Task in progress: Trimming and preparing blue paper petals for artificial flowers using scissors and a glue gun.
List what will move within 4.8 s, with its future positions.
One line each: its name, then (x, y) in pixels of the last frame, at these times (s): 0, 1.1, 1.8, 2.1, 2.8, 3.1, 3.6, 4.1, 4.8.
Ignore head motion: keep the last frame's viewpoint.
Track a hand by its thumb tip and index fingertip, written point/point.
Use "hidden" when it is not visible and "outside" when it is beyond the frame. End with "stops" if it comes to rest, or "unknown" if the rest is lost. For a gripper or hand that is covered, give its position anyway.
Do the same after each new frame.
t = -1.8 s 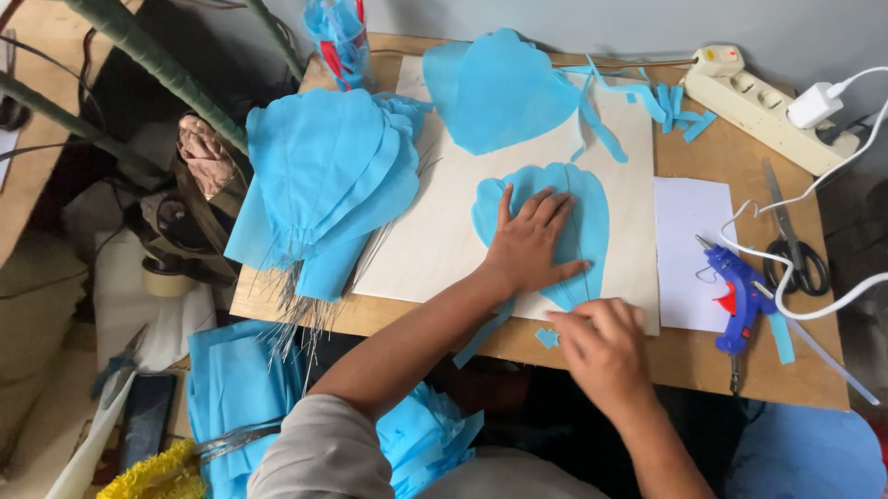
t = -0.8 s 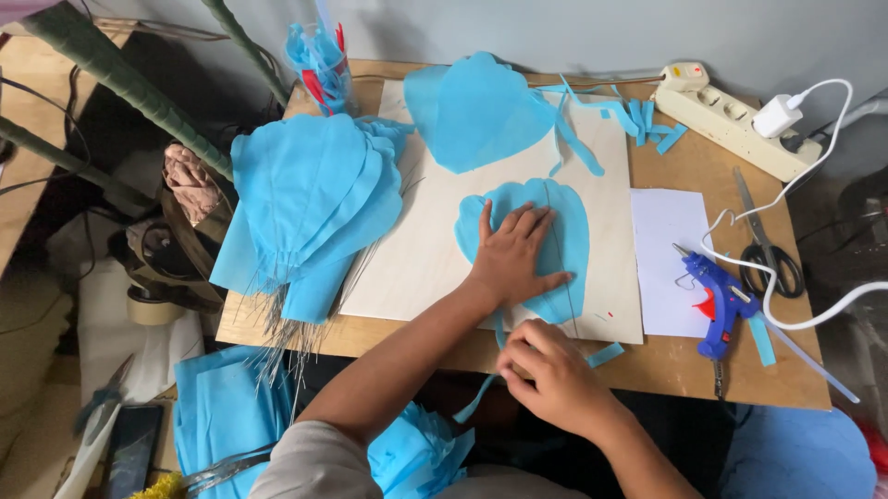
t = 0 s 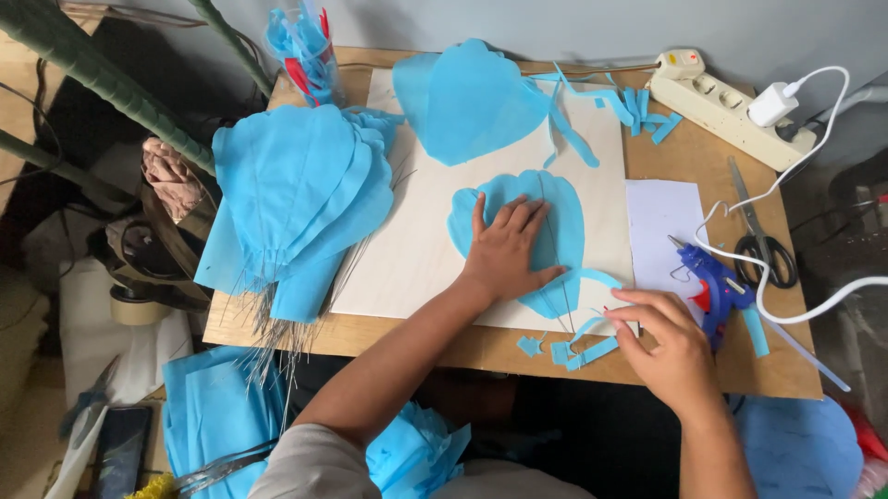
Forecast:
long narrow blue paper strip: (605, 288) (568, 277) (565, 269) stops
right hand: (614, 319)/(607, 316) (563, 198)/(572, 193) (547, 190)/(552, 185) (551, 193)/(552, 187) (546, 195)/(548, 180) (544, 194)/(546, 179) (559, 189)/(544, 172) (558, 195)/(531, 177) (563, 199)/(533, 178)

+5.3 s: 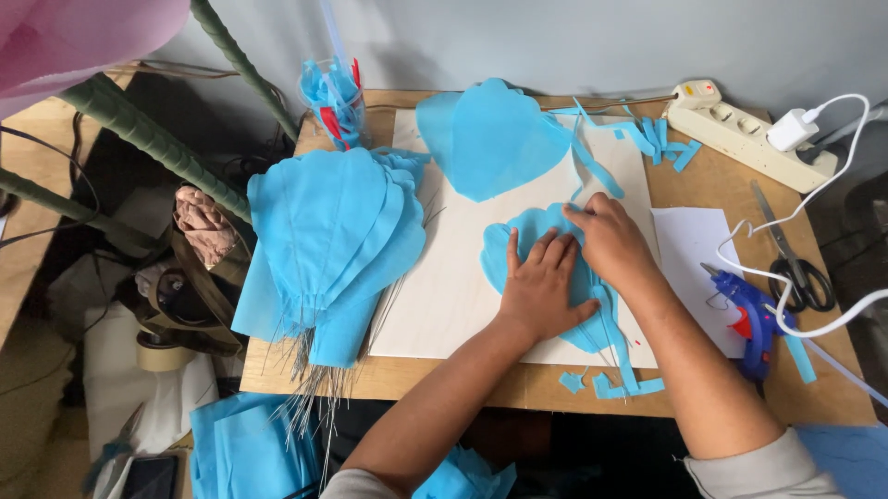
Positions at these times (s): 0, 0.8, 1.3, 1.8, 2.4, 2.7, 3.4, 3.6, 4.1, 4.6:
right hand: (597, 231)/(563, 210) (599, 235)/(570, 212) (594, 243)/(570, 219) (586, 235)/(567, 213) (589, 235)/(568, 219) (595, 239)/(573, 231) (614, 235)/(586, 218) (623, 283)/(613, 266) (630, 355)/(627, 324) (625, 377)/(615, 351)

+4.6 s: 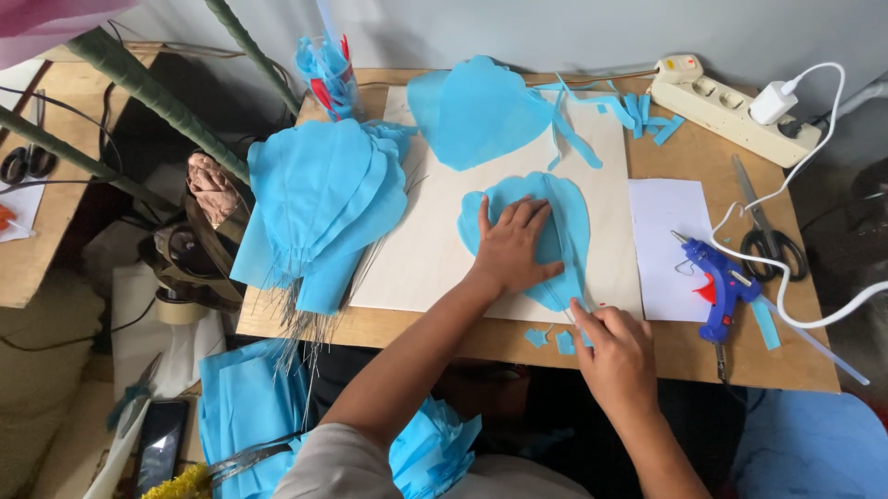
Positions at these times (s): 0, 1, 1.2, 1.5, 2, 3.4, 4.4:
long narrow blue paper strip: (570, 261) (547, 129) (514, 122) stops
left hand: (562, 267)/(547, 205) (553, 226)/(543, 180) (555, 224)/(541, 180) (556, 225)/(543, 176) (555, 237)/(546, 196) (552, 235)/(543, 198) (555, 237)/(538, 184)
right hand: (582, 329)/(571, 302) (551, 103)/(559, 52) (558, 154)/(548, 109) (567, 279)/(567, 267) (590, 311)/(584, 296) (632, 318)/(599, 311) (571, 315)/(558, 297)

